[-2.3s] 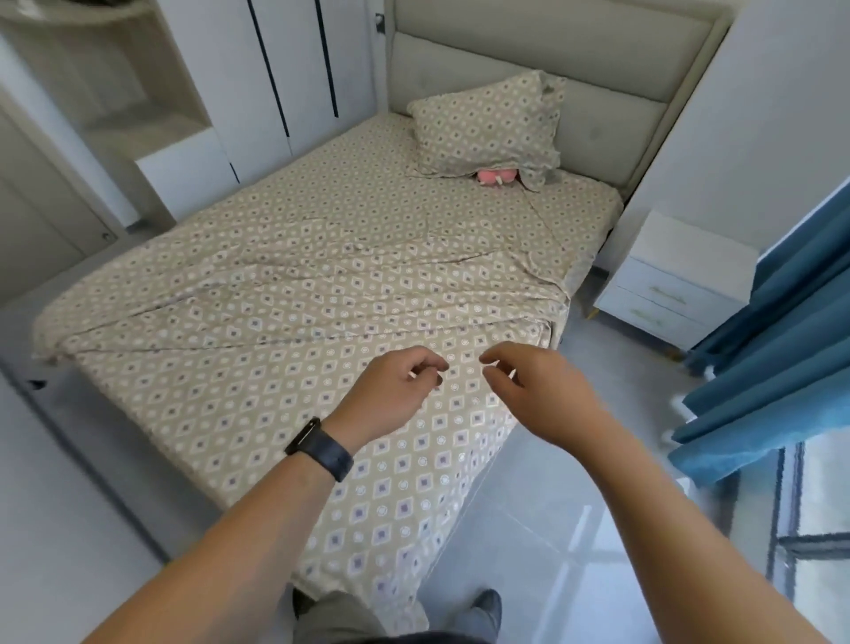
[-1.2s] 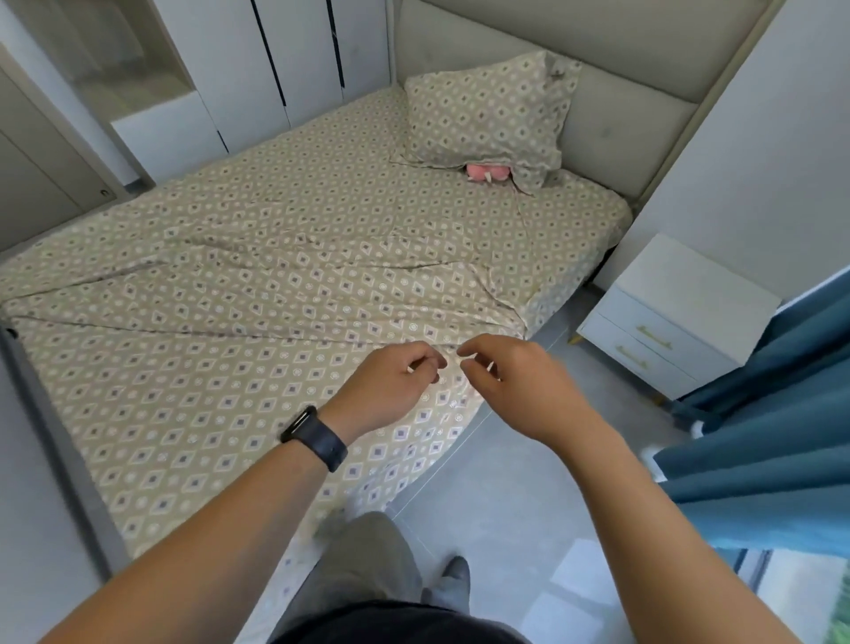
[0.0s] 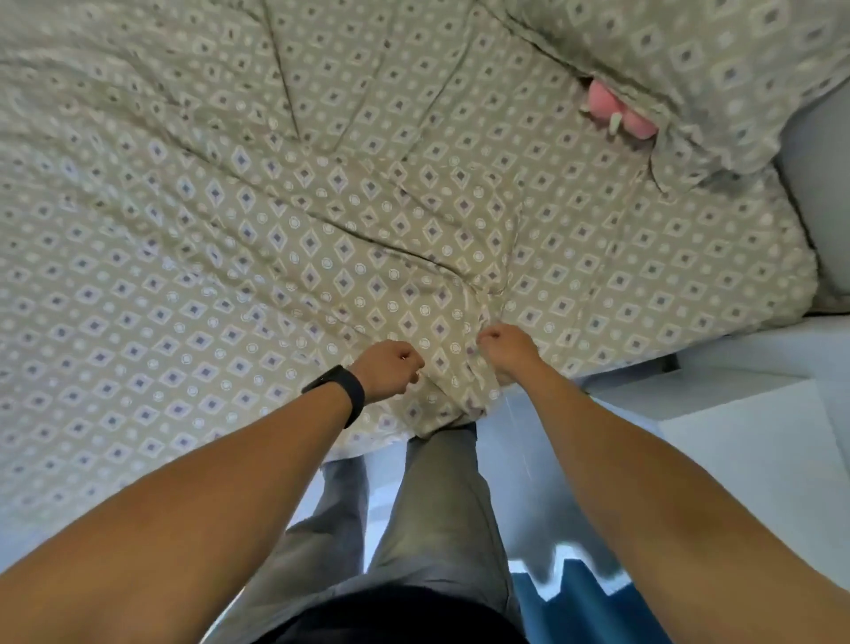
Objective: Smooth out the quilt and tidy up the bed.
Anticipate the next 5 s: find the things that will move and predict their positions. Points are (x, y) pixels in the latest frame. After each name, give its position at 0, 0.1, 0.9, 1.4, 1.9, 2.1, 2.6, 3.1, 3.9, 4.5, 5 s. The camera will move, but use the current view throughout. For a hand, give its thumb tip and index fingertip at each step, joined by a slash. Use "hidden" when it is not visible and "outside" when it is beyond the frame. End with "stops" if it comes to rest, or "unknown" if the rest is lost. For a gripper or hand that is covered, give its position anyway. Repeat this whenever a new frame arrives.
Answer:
beige diamond-patterned quilt: (226, 246) (240, 247) (175, 243) outside outside outside outside outside outside outside outside
left hand: (415, 357)/(419, 371) (418, 359)/(420, 373) (393, 334)/(398, 348) (312, 364)/(328, 378) (130, 541)/(150, 552) (70, 603)/(59, 628) outside outside outside outside outside
right hand: (486, 339)/(477, 341) (491, 323)/(482, 330) (455, 310)/(445, 323) (347, 407)/(337, 430) (186, 485)/(180, 499) (140, 539)/(132, 574) outside outside outside outside outside

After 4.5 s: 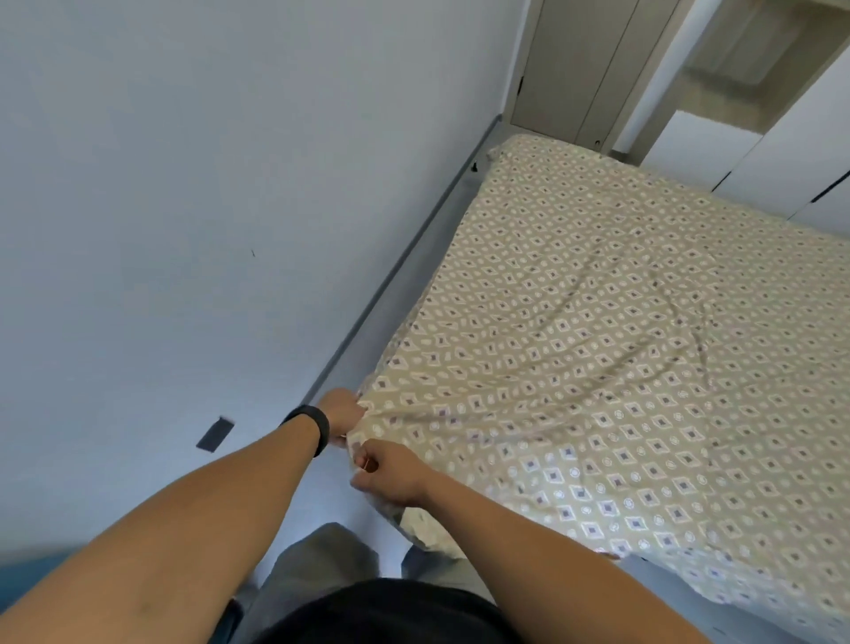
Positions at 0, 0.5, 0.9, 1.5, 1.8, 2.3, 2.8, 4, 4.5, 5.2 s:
beige diamond-patterned quilt: (558, 332) (463, 327) (410, 322) (406, 304) (406, 304) (406, 304) (455, 366) (447, 382) (451, 379) (451, 390)
left hand: (363, 411)/(365, 420) (307, 408)/(319, 392) (261, 397)/(265, 383) (271, 438)/(273, 441) (279, 431)/(275, 431) (323, 413)/(323, 422) (380, 385)/(377, 377) (340, 351)/(342, 348) (346, 358)/(343, 354) (384, 396)/(377, 384)
right hand: (354, 478)/(360, 471) (304, 445)/(312, 441) (244, 440)/(256, 434) (291, 461)/(302, 458) (296, 458)/(302, 456) (355, 427)/(355, 420) (413, 423)/(416, 415) (406, 432)/(421, 420) stops

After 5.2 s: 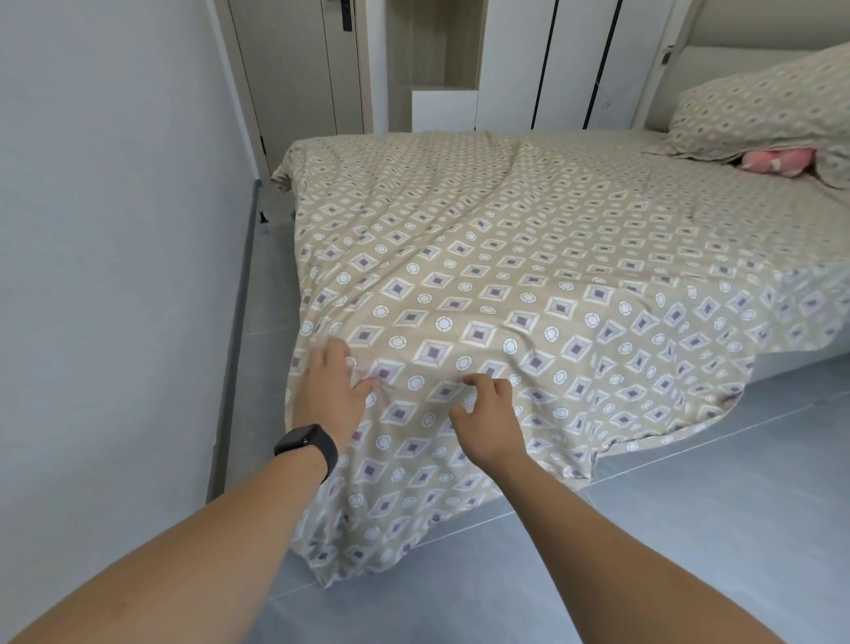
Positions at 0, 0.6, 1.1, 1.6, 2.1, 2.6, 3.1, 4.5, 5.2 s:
beige diamond-patterned quilt: (478, 266) (466, 253) (470, 253) (473, 245) (475, 226) (477, 162) (458, 156) (593, 147) (608, 140)
left hand: (374, 379)/(348, 363) (338, 416)/(311, 410) (374, 379)/(361, 365) (405, 394)/(411, 354) (502, 285)/(446, 260) (503, 272)/(440, 252) (502, 275)/(441, 260) (660, 286)/(655, 290) (735, 280)/(730, 285)
right hand: (458, 406)/(465, 381) (447, 360)/(445, 382) (486, 378)/(478, 396) (513, 368)/(502, 389) (514, 278)/(534, 258) (508, 264)/(537, 245) (502, 265)/(537, 249) (752, 277)/(746, 274) (762, 260)/(773, 265)

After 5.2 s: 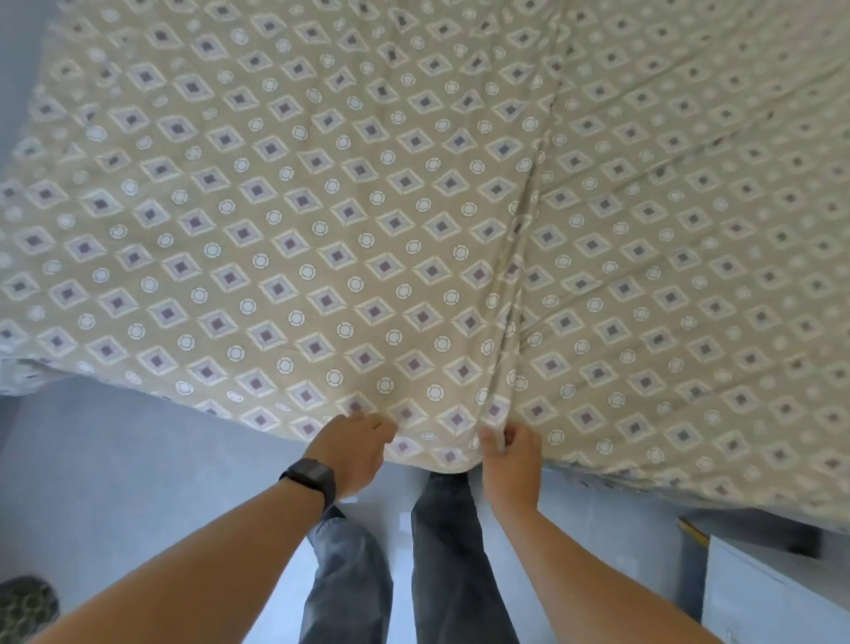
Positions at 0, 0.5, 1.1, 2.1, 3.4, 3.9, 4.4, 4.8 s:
beige diamond-patterned quilt: (305, 186) (381, 167) (406, 171) (429, 205) (365, 121) (330, 101) stops
left hand: (377, 439)/(394, 431) (529, 373)/(512, 377) (548, 374)/(542, 383) (530, 398)/(518, 412) (524, 449)/(523, 453) outside outside outside
right hand: (486, 426)/(492, 438) (516, 449)/(511, 471) (506, 487)/(495, 505) (500, 466)/(511, 486) (548, 467)/(554, 500) (76, 478)/(93, 630) outside outside

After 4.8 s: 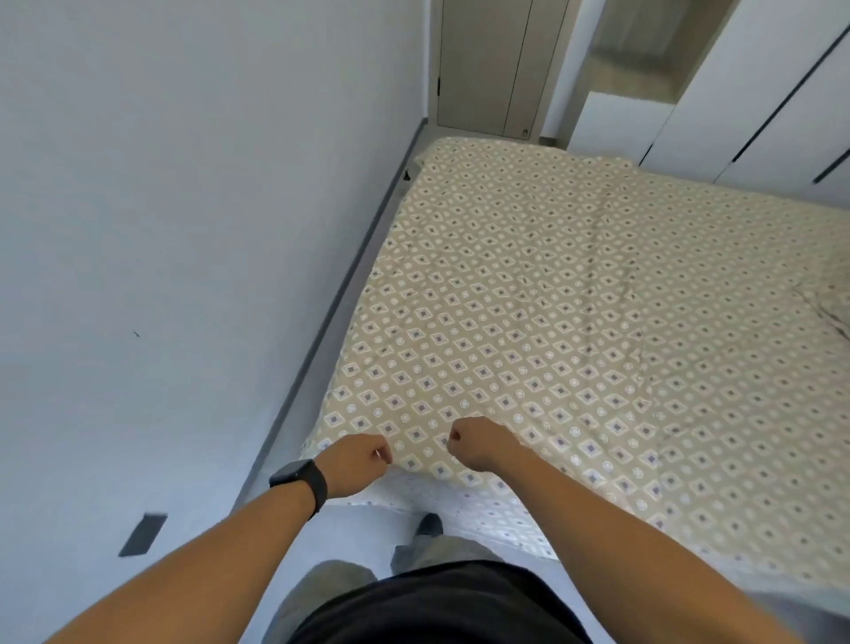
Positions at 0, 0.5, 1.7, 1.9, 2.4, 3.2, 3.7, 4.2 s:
beige diamond-patterned quilt: (498, 312) (498, 312) (485, 358) (486, 354) (486, 355) (501, 278) stops
left hand: (379, 459)/(388, 464) (336, 426)/(343, 433) (337, 439)/(337, 442) (335, 440)/(333, 442) (326, 446)/(326, 450) (383, 298)/(391, 311) (358, 219)/(364, 230) (406, 199)/(409, 209)
right hand: (453, 437)/(459, 448) (432, 428)/(430, 438) (414, 474)/(404, 477) (409, 479)/(401, 480) (403, 473)/(395, 481) (415, 308)/(405, 311) (379, 218)/(372, 217) (419, 212)/(420, 218)

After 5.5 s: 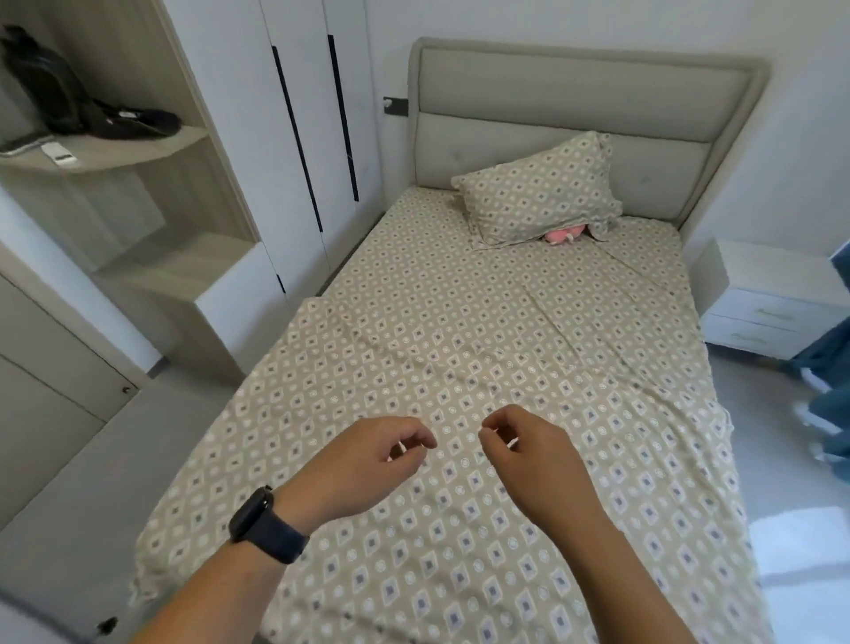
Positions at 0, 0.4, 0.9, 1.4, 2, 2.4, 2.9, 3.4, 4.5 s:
beige diamond-patterned quilt: (445, 485) (445, 485) (445, 485) (445, 485) (445, 485) (445, 485) (445, 485) (445, 485) (239, 398)
left hand: (428, 445)/(440, 446) (327, 402)/(342, 405) (186, 365)/(204, 366) (85, 342)/(105, 348) (47, 293)/(64, 301) (3, 321)/(19, 332) (48, 336)/(55, 348) (176, 426)/(200, 431) (215, 435)/(210, 454)
right hand: (483, 427)/(480, 430) (396, 390)/(391, 400) (243, 339)/(240, 346) (119, 320)/(118, 324) (80, 261)/(81, 263) (27, 311)/(30, 311) (32, 378)/(37, 377) (183, 443)/(202, 451) (163, 488)/(180, 486)

